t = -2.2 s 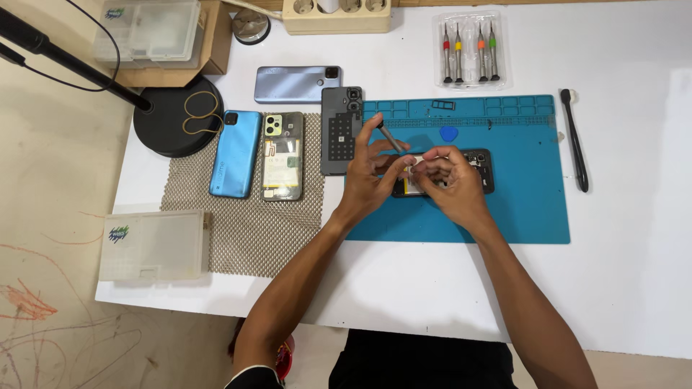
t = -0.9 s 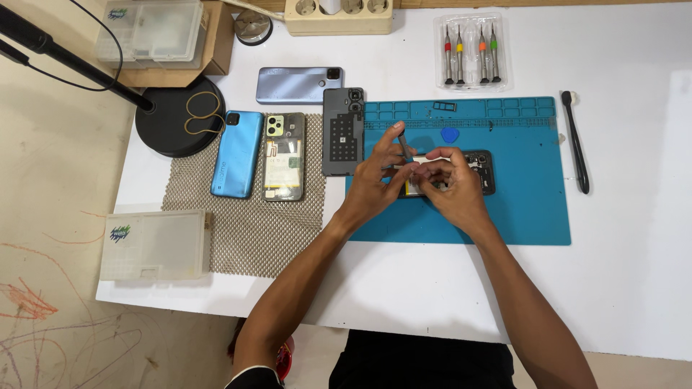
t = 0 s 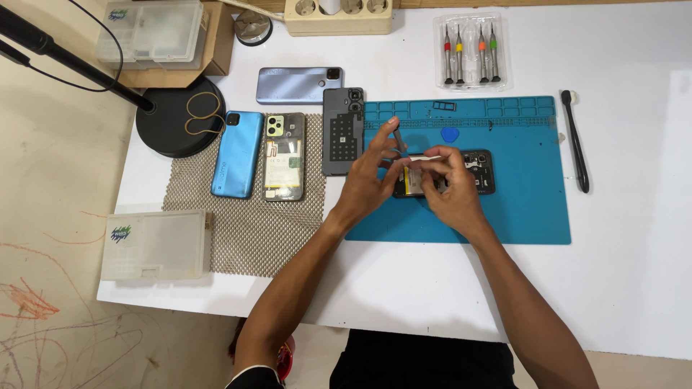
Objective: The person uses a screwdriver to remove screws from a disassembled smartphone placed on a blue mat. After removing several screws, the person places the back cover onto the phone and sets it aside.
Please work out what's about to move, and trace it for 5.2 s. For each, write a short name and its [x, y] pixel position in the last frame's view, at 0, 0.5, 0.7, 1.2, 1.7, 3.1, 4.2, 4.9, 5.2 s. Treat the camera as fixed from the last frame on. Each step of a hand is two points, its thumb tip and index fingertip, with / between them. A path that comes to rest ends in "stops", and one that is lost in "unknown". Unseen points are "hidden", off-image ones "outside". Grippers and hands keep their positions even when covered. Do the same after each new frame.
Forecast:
silver precision screwdriver: [400, 142] [397, 144] [397, 142] [401, 140] [408, 142] [414, 135] [410, 139] [402, 143] [398, 140]
left hand: [407, 165]/[392, 119] [402, 161]/[390, 124] [400, 158]/[392, 122] [400, 156]/[398, 118] [400, 157]/[407, 127] [412, 152]/[415, 123] [420, 156]/[425, 120] [406, 159]/[404, 125] [399, 152]/[398, 121]
right hand: [422, 175]/[429, 154] [427, 182]/[425, 151] [427, 184]/[419, 151] [422, 183]/[416, 147] [420, 162]/[423, 132] [399, 159]/[409, 118] [452, 175]/[472, 122] [463, 214]/[478, 153] [461, 212]/[476, 156]

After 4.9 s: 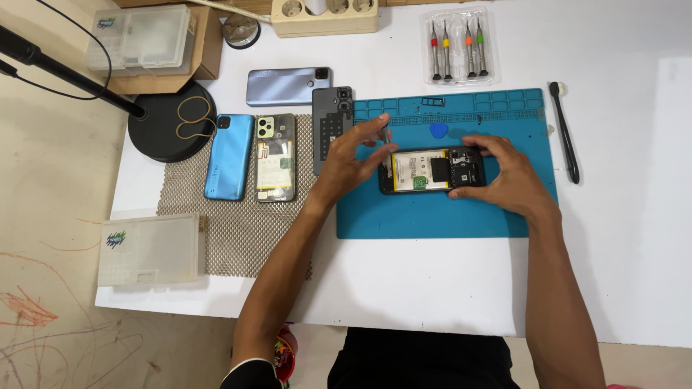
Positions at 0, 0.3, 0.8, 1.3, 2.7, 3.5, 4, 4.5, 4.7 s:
silver precision screwdriver: [386, 135] [382, 132] [362, 118] [363, 126] [354, 124] [356, 124] [410, 113] [425, 128] [425, 128]
opened black smartphone with exposed battery: [431, 171] [429, 171] [417, 165] stops
left hand: [392, 152]/[387, 117] [384, 145]/[381, 114] [370, 124]/[345, 91] [371, 132]/[344, 101] [362, 129]/[332, 101] [363, 129]/[334, 100] [418, 123]/[391, 87] [434, 138]/[412, 103] [434, 140]/[413, 105]
right hand: [451, 204]/[464, 143] [449, 202]/[462, 146] [429, 184]/[444, 136] [427, 115]/[427, 110] [430, 119]/[428, 113] [432, 120]/[442, 116] [454, 156]/[462, 141] [450, 162]/[460, 143] [449, 161]/[460, 143]

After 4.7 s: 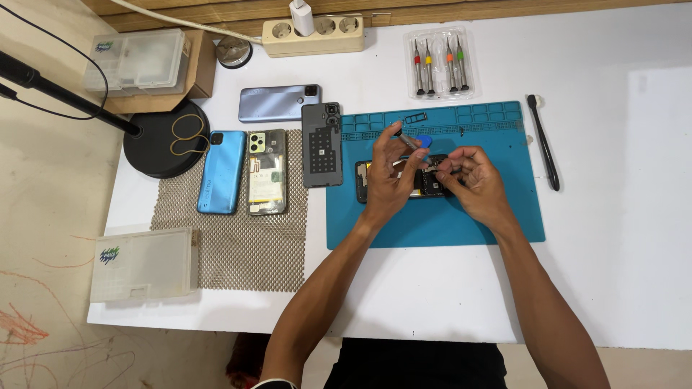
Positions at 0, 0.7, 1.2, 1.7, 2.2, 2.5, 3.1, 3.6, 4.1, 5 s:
silver precision screwdriver: [412, 145] [423, 149] [425, 151] [427, 157] [430, 155] [433, 158] [432, 158] [432, 160] [433, 159] [362, 131]
opened black smartphone with exposed battery: [412, 179] [412, 179] [412, 179] [412, 179] [412, 179] [412, 179] [412, 179] [412, 179] [405, 180] [394, 180]
left hand: [421, 156]/[400, 123] [429, 166]/[423, 128] [428, 167]/[428, 130] [422, 165]/[433, 136] [435, 166]/[436, 137] [436, 169]/[440, 141] [432, 165]/[438, 144] [434, 172]/[436, 145] [435, 171]/[438, 142] [368, 136]/[342, 110]
right hand: [438, 175]/[447, 157] [437, 178]/[442, 161] [439, 179]/[439, 162] [438, 176]/[441, 149] [442, 181]/[446, 142] [439, 170]/[453, 138] [424, 178]/[439, 136] [426, 184]/[444, 136] [428, 211]/[448, 138] [416, 212]/[435, 147]

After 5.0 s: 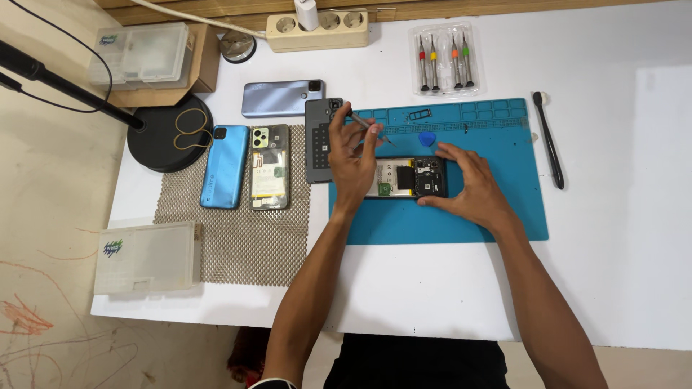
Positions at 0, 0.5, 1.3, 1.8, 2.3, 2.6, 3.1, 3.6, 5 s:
silver precision screwdriver: [368, 126] [367, 126] [366, 126] [366, 125] [367, 124] [370, 125] [407, 137] [413, 140] [441, 141]
left hand: [374, 132]/[348, 105] [374, 131]/[348, 105] [375, 130]/[349, 104] [374, 129]/[348, 103] [375, 130]/[348, 102] [378, 132]/[351, 104] [415, 148]/[392, 114] [421, 154]/[399, 115] [441, 157]/[451, 123]
right hand: [421, 209]/[441, 144] [419, 124]/[424, 124] [413, 124]/[421, 120] [416, 122]/[424, 125] [421, 125]/[430, 120] [433, 158]/[437, 148] [440, 168]/[448, 148] [439, 166]/[451, 148] [449, 163]/[453, 142]

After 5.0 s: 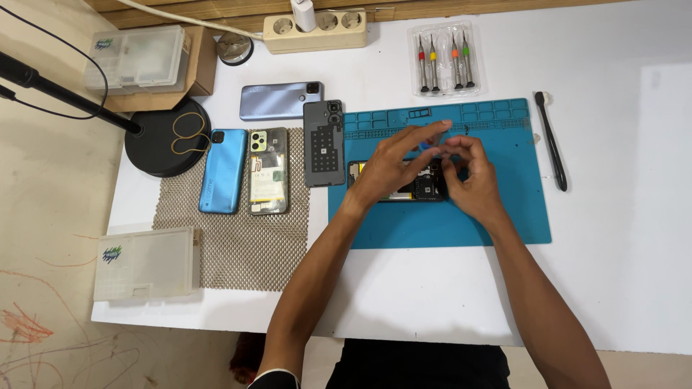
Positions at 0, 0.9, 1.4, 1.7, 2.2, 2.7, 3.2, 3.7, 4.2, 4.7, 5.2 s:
right hand: [445, 161]/[449, 141] [432, 154]/[437, 132] [429, 159]/[430, 138] [432, 152]/[437, 138] [431, 154]/[428, 136] [434, 152]/[430, 147] [433, 151]/[435, 141] [434, 150]/[440, 143] [435, 157]/[438, 141] [434, 156]/[430, 143] [435, 156]/[434, 145]

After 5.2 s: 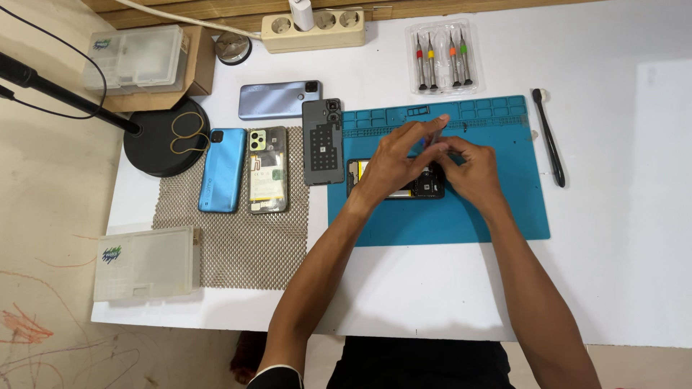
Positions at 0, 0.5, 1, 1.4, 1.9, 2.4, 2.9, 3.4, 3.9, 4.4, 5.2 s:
silver precision screwdriver: [437, 135] [432, 129] [367, 103] [365, 105] [366, 106] [363, 106] [362, 106] [415, 119] [421, 125] [421, 124] [427, 125]
left hand: [444, 152]/[446, 118] [436, 150]/[436, 109] [377, 110]/[345, 81] [375, 112]/[345, 88] [375, 112]/[346, 88] [376, 111]/[344, 88] [374, 112]/[342, 88] [424, 133]/[397, 90] [431, 139]/[408, 93] [432, 140]/[410, 94] [437, 143]/[417, 95]
right hand: [434, 154]/[433, 144] [427, 218]/[444, 142] [421, 214]/[428, 148] [417, 131]/[417, 127] [417, 120]/[412, 117] [408, 123]/[414, 122] [428, 131]/[435, 128] [443, 167]/[449, 152] [444, 167]/[450, 150] [446, 165]/[455, 146] [450, 161]/[460, 147]

